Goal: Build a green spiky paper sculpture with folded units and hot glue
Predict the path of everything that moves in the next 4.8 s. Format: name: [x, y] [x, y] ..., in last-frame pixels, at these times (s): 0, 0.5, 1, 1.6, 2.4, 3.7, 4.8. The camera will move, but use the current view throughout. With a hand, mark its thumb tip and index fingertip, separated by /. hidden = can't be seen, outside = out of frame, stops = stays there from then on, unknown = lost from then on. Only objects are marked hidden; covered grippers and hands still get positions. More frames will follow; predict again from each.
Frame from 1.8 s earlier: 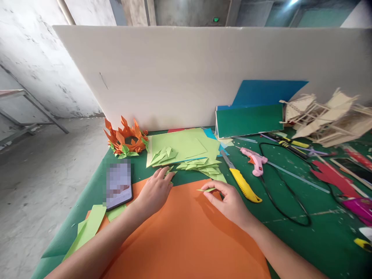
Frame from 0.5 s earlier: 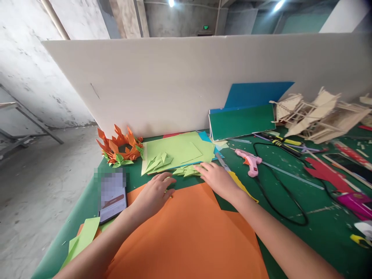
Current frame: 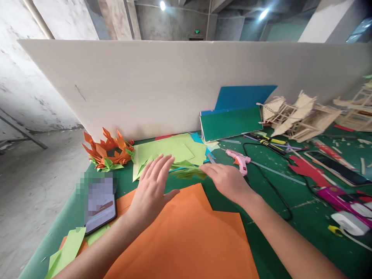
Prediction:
yellow utility knife: [225, 180] [224, 175] [215, 159] [205, 165] stops
stack of folded green paper units: [191, 171] [198, 202] [202, 213] [207, 222] [203, 182] [198, 176] [196, 177]
folded green paper unit: hidden hidden hidden hidden hidden [224, 172] [219, 216]
left hand: [176, 186]/[177, 159] [170, 198]/[185, 194] [169, 223]/[195, 206] [199, 229]/[204, 208] [205, 202]/[202, 171] [196, 192]/[195, 167] [196, 217]/[198, 222]
right hand: [215, 172]/[200, 168] [220, 180]/[218, 168] [220, 168]/[215, 163] [211, 242]/[191, 196] [208, 189]/[200, 166] [231, 168]/[231, 155] [223, 211]/[213, 198]

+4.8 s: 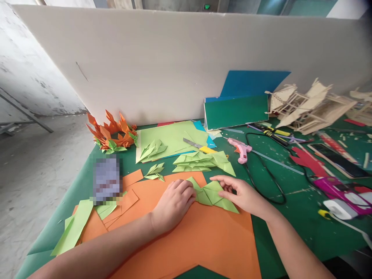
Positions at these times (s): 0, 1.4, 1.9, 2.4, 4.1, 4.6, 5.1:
pink hot glue gun: [241, 148] [241, 148] [241, 148] [241, 148] [241, 147] [214, 176] [213, 177]
folded green paper unit: [215, 196] [212, 201] [212, 202] [211, 202] [214, 204] stops
right hand: [219, 191]/[211, 181] [215, 198]/[205, 198] [213, 200]/[203, 198] [212, 200]/[203, 200] [241, 163]/[236, 155] [219, 180]/[218, 174] [223, 179]/[221, 178]

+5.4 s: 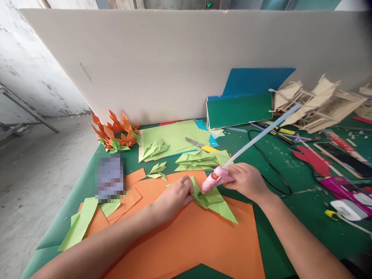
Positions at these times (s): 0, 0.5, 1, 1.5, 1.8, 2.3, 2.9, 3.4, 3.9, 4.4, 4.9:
pink hot glue gun: [216, 177] [219, 184] [219, 185] [224, 179] [222, 183] [226, 165] [240, 145] [239, 150] stops
left hand: [189, 195]/[190, 196] [189, 195]/[190, 196] [188, 196]/[189, 196] [188, 195]/[189, 196] [188, 195]/[190, 196] [191, 195]/[193, 193] [194, 193]/[197, 199] [194, 194]/[197, 199] [201, 202]/[199, 196] [202, 203]/[202, 198] [202, 205]/[202, 202]
right hand: [227, 176]/[225, 177] [222, 181]/[223, 178] [220, 184]/[225, 181] [226, 177]/[228, 175] [224, 181]/[225, 179] [232, 168]/[234, 165] [242, 157]/[246, 150] [222, 183]/[217, 183] [212, 206]/[210, 206] [213, 207]/[213, 212] [212, 207]/[214, 212]

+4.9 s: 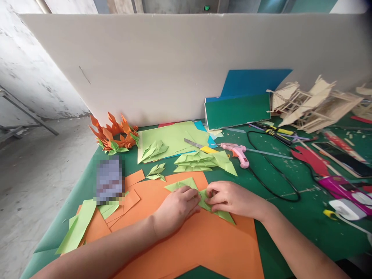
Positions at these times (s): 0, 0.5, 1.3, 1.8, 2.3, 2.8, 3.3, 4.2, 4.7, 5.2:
pink hot glue gun: [237, 151] [237, 151] [237, 151] [237, 151] [237, 151] [237, 151] [237, 151] [237, 151] [238, 151] [243, 141]
folded green paper unit: [185, 184] [184, 183] [175, 183] [164, 186] [162, 186] [163, 183] stops
folded green paper unit: [210, 203] [211, 205] [206, 200] [200, 199] [198, 198] [198, 198] [195, 194] stops
folded green paper unit: hidden hidden [201, 157] [215, 179] [220, 198] [219, 199] [218, 207] stops
large orange paper sheet: [188, 232] [188, 232] [178, 231] stops
left hand: [201, 207]/[200, 203] [205, 200]/[200, 202] [191, 199]/[196, 206] [190, 199]/[191, 201] [189, 198]/[191, 201] [198, 208]/[193, 203] [199, 208]/[193, 201] [201, 208]/[195, 200] [195, 197]/[195, 196] [193, 198]/[192, 198]
right hand: [211, 208]/[213, 214] [209, 201]/[210, 208] [198, 155]/[192, 146] [220, 181]/[216, 179] [216, 193]/[210, 189] [214, 198]/[208, 194] [212, 200]/[204, 199] [209, 201]/[203, 201] [239, 157]/[246, 151] [246, 157]/[247, 149]

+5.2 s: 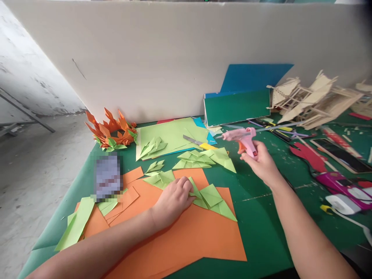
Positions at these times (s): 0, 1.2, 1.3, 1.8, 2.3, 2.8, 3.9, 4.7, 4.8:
pink hot glue gun: [242, 137] [213, 175] [214, 174] [216, 177] [216, 178] [222, 178] [241, 146] [245, 144] [240, 149]
right hand: [245, 153]/[246, 145] [222, 181]/[225, 175] [224, 180]/[224, 175] [230, 176]/[223, 175] [228, 174]/[223, 173] [226, 184]/[229, 175] [244, 152]/[248, 153] [250, 155]/[245, 152] [244, 155]/[242, 154]

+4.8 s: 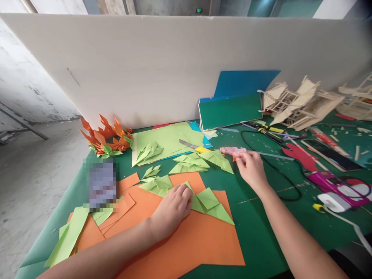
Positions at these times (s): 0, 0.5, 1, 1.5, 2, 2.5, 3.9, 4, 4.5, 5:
folded green paper unit: [191, 194] [191, 193] [189, 191] [186, 189] [184, 189] [184, 190] [179, 189] [177, 188] [175, 189] hidden
folded green paper unit: [212, 204] [212, 206] [210, 206] [209, 208] [209, 208] [208, 208] [209, 208] [206, 208] [201, 216] [202, 219]
left hand: [187, 198]/[191, 205] [189, 199]/[191, 206] [197, 209]/[193, 205] [199, 210]/[194, 208] [201, 213]/[196, 212] [195, 211]/[199, 214] [197, 207]/[199, 204] [193, 206]/[197, 205] [194, 209]/[193, 210] [195, 217]/[191, 201]
right hand: [239, 158]/[237, 157] [210, 199]/[207, 195] [210, 212]/[204, 205] [208, 214]/[204, 206] [208, 215]/[202, 208] [208, 214]/[207, 214] [214, 170]/[208, 172] [215, 170]/[213, 176] [210, 168]/[217, 167] [217, 169]/[220, 165]

